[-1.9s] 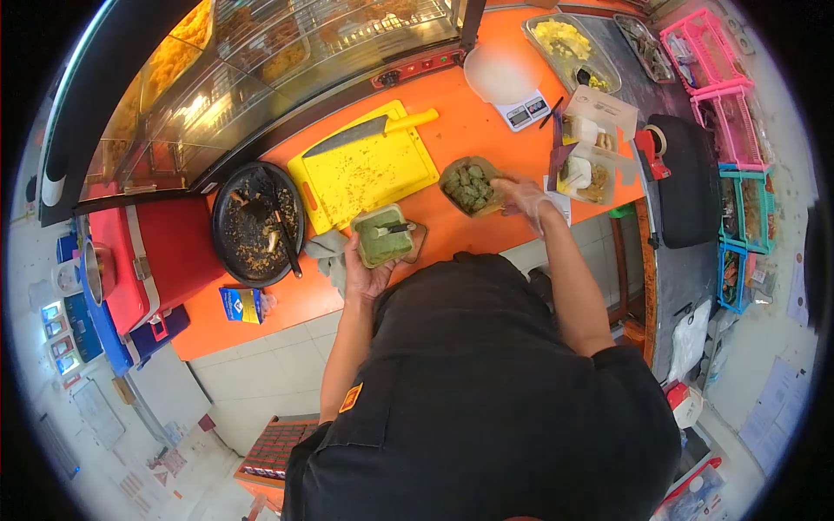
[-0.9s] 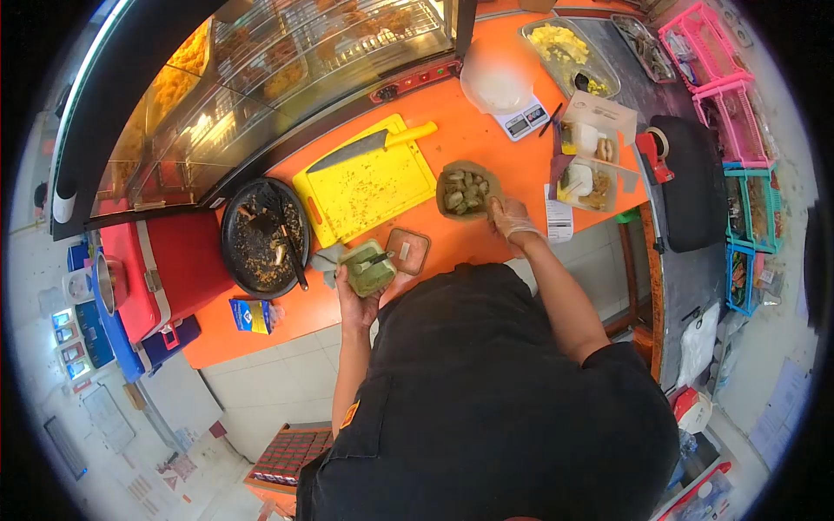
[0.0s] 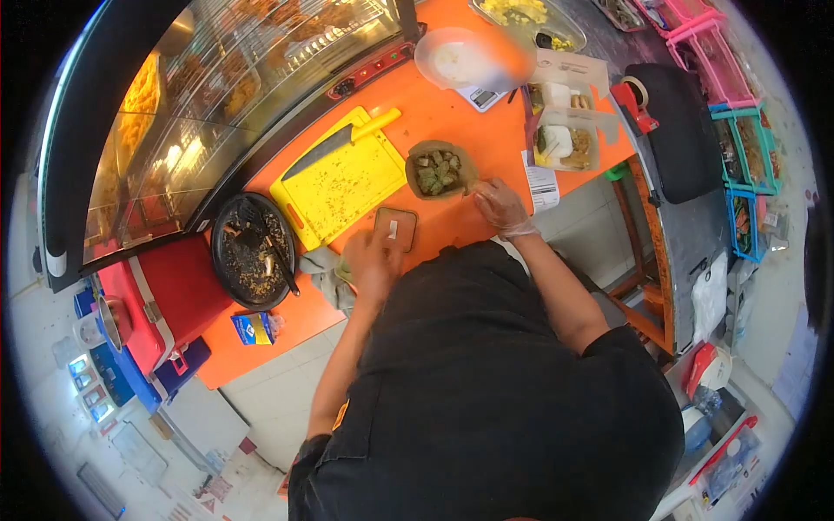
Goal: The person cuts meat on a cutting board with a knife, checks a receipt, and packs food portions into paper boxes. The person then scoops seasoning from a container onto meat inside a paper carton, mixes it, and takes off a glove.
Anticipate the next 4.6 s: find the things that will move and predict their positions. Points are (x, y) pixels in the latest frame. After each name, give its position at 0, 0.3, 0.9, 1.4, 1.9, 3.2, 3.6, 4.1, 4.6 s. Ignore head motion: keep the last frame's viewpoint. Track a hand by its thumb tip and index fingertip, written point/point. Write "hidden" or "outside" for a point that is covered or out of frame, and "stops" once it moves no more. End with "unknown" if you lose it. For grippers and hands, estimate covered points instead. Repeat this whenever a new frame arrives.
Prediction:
brown paper carton of meat: (439, 171) (437, 162) (433, 151) (432, 145) (430, 142) (422, 144) (422, 142) (417, 136) (417, 136)
left hand: (393, 244)/(383, 225) (449, 192)/(445, 188) (438, 181)/(442, 176) (438, 166)/(436, 164) (446, 168)/(441, 166) (444, 167)/(444, 164) (435, 169)/(432, 163) (426, 162)/(425, 157) (429, 162)/(425, 156)
right hand: (478, 195)/(478, 190) (464, 189)/(462, 185) (459, 183)/(456, 170) (453, 178)/(455, 159) (464, 168)/(458, 162) (460, 169)/(456, 166) (454, 170)/(448, 164) (447, 153)/(445, 151) (447, 153)/(448, 157)

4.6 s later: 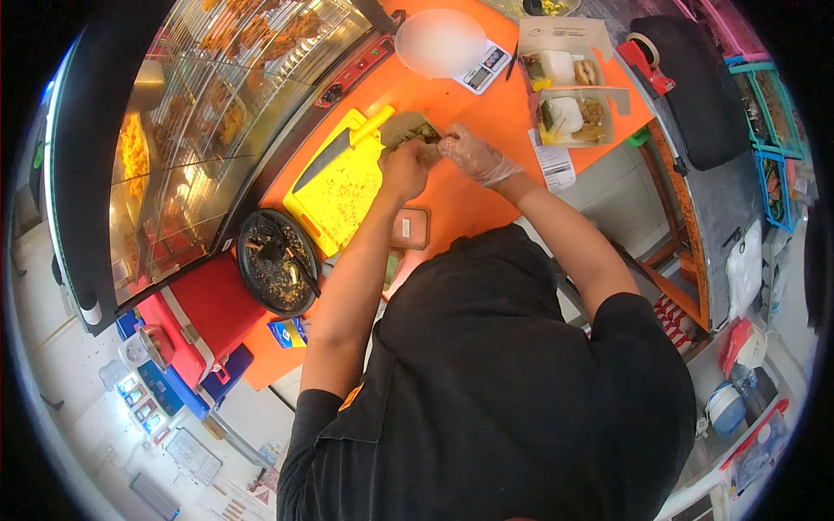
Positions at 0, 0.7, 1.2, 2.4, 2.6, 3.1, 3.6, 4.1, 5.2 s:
brown paper carton of meat: (410, 134) (413, 136) (414, 136) (432, 154) (433, 152) (434, 160) (434, 166) stops
left hand: (428, 158)/(425, 152) (448, 157)/(445, 152) (449, 160)/(446, 152) (415, 176)/(415, 168) (408, 177)/(408, 160) (409, 179)/(416, 169) (412, 183)/(403, 162) (411, 188)/(400, 165) (413, 192)/(401, 166)
right hand: (444, 147)/(448, 149) (452, 151)/(453, 147) (453, 150)/(453, 147) (458, 153)/(460, 146) (461, 153)/(460, 139) (458, 158)/(465, 151) (456, 159)/(456, 142) (460, 165)/(460, 148) (457, 168)/(454, 151)

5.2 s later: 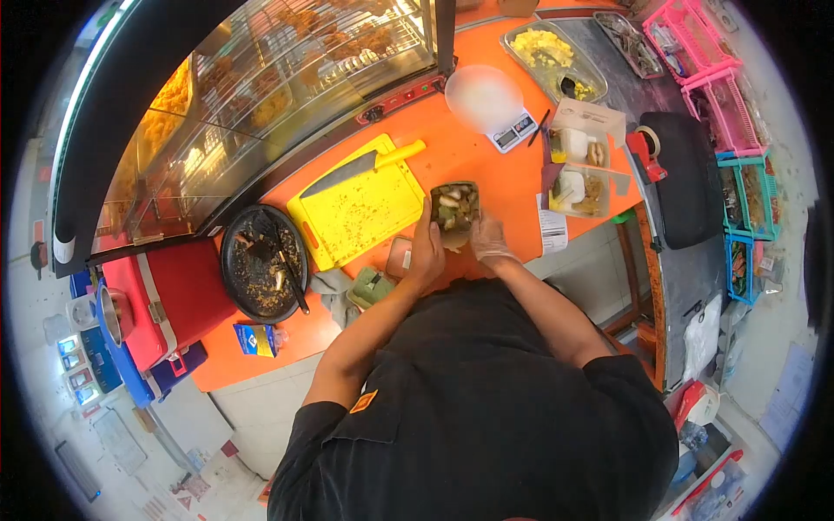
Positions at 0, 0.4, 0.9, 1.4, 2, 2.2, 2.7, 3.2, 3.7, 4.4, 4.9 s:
green seasoning container: (373, 285) (373, 285) (373, 285) (373, 285) (372, 289) (371, 289) (387, 276) stops
small metal spoon: (375, 279) (375, 279) (375, 279) (375, 279) (372, 283) (376, 279) (401, 262) (470, 201) (473, 196) (489, 193) (486, 205)
left hand: (435, 226)/(428, 199) (435, 231)/(427, 202) (439, 230)/(430, 203) (443, 223)/(431, 199) (360, 308)/(352, 305) (364, 304)/(362, 307) (380, 292)/(380, 296) stops
right hand: (476, 214)/(475, 199) (479, 221)/(476, 203) (479, 218)/(478, 202) (482, 209)/(481, 204) (390, 278)/(389, 271) (377, 285)/(382, 278) (415, 255)/(418, 258) (491, 198)/(493, 198) (491, 190)/(493, 191) (509, 195)/(512, 195) (507, 202)/(509, 200)

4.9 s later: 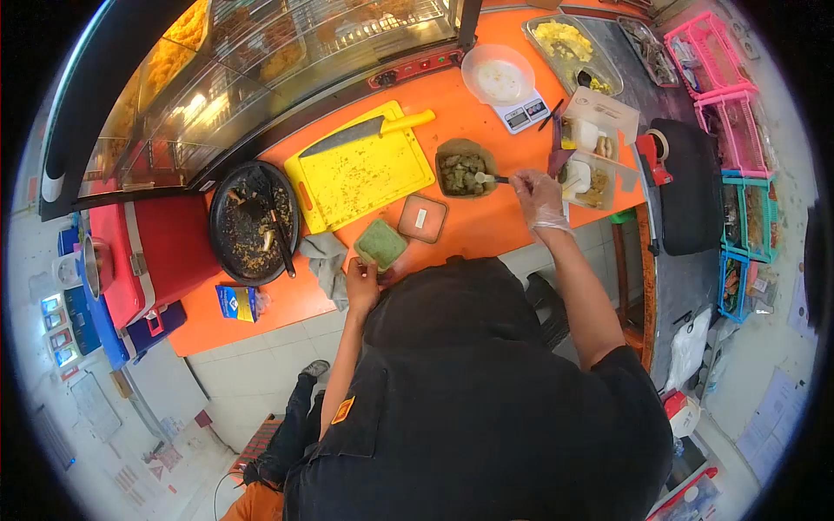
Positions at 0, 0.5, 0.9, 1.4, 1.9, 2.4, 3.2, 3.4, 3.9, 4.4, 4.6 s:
green seasoning container: (380, 244) (380, 244) (380, 244) (380, 244) (380, 244) (383, 245) (380, 250) (379, 251) (379, 249) (392, 253) (431, 268)
small metal spoon: (493, 178) (468, 171) (376, 242) (378, 246) (378, 246) (378, 246) hidden hidden hidden hidden hidden
clear square lid with white label: (422, 219) (422, 219) (422, 219) (416, 217) (413, 221) (414, 220) (368, 251) (368, 252) (369, 249) (384, 258) (438, 276)
left hand: (372, 260)/(370, 263) (375, 258)/(373, 261) (376, 255)/(376, 258) (371, 261)/(371, 264) (371, 264)/(362, 261) (375, 249)/(368, 237) (364, 263)/(355, 262) (364, 265)/(358, 263) (365, 260)/(365, 258) (374, 266)/(361, 260) (417, 279)/(399, 265)
right hand: (514, 179)/(516, 177) (493, 173)/(494, 176) (390, 231)/(394, 231) (428, 236)/(424, 203) (423, 240)/(424, 192) (434, 207)/(415, 215) (389, 246)/(400, 236) (388, 245)/(400, 241) (387, 239)/(396, 236) (397, 254)/(407, 236) (445, 278)/(457, 260)

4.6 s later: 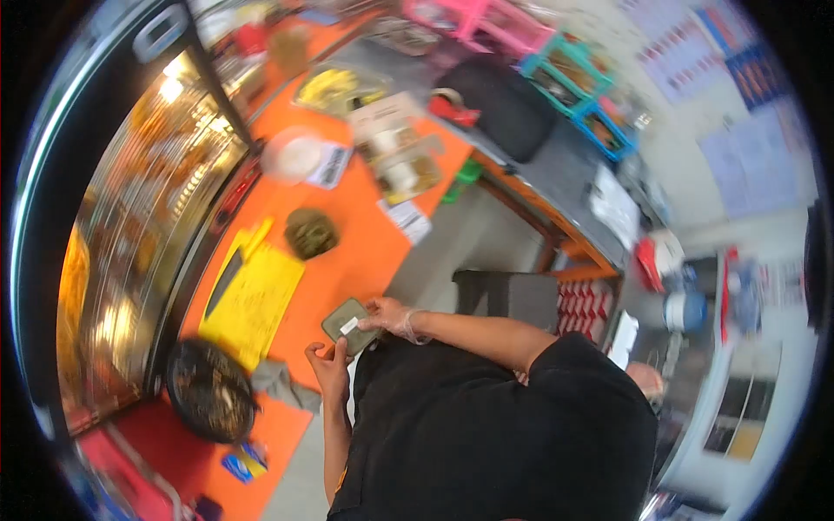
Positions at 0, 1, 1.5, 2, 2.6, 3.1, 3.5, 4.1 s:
green seasoning container: (351, 327) (647, 138) (633, 133) hidden hidden hidden hidden hidden
brown paper carton of meat: (311, 233) (311, 233) (311, 233) (311, 233) (312, 232) (326, 236) (332, 244) (336, 246)
clear square lid with white label: (349, 326) (648, 136) (633, 132) hidden hidden hidden hidden hidden
left hand: (341, 341)/(323, 341) (373, 281)/(361, 291) (387, 266)/(373, 278) (376, 243)/(361, 251) (297, 239)/(294, 243) (312, 254)/(306, 247) (321, 260)/(313, 255) (328, 263)/(311, 257)
right hand: (360, 325)/(363, 307) (650, 138)/(656, 149) (639, 128)/(636, 132) (541, 147)/(540, 147) (338, 229)/(346, 221) (349, 234)/(349, 232) (357, 235)/(352, 230) (363, 243)/(365, 238)

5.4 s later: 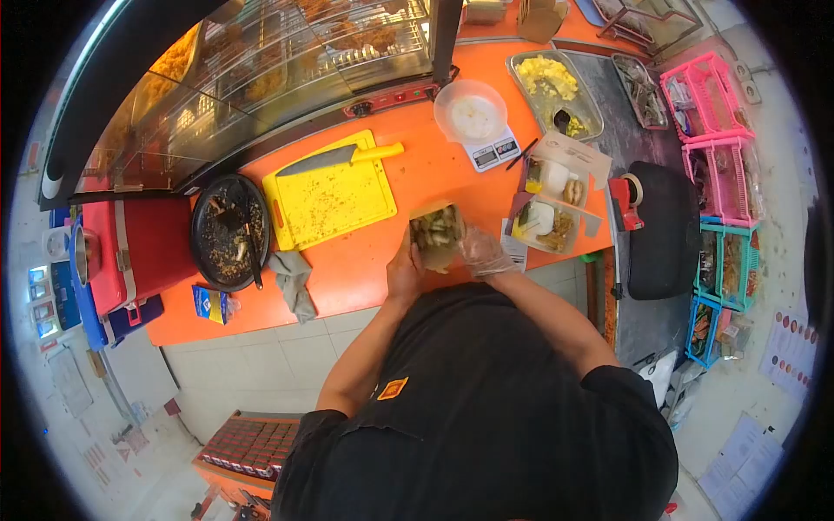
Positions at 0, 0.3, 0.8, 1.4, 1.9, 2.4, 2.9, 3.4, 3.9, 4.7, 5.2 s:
sliding glass door of food warmer: (176, 115) (176, 115) (176, 115) (225, 83) (317, 41) (333, 32) stops
left hand: (417, 243)/(407, 221) (414, 243)/(405, 220) (361, 200)/(345, 190) (383, 73)/(315, 55) (465, 80)/(427, 35) (483, 261)/(460, 241) (402, 281)/(393, 286) (390, 348)/(388, 344) (277, 329)/(275, 325) (242, 284)/(237, 283) (222, 272)/(220, 267)
right hand: (458, 243)/(463, 228) (460, 241)/(465, 229) (470, 221)/(475, 211) (487, 230)/(488, 221) (478, 227)/(479, 219) (445, 174)/(441, 174) (402, 251)/(398, 243) (385, 340)/(375, 351) (282, 327)/(281, 345) (239, 276)/(238, 291) (247, 244)/(252, 229)

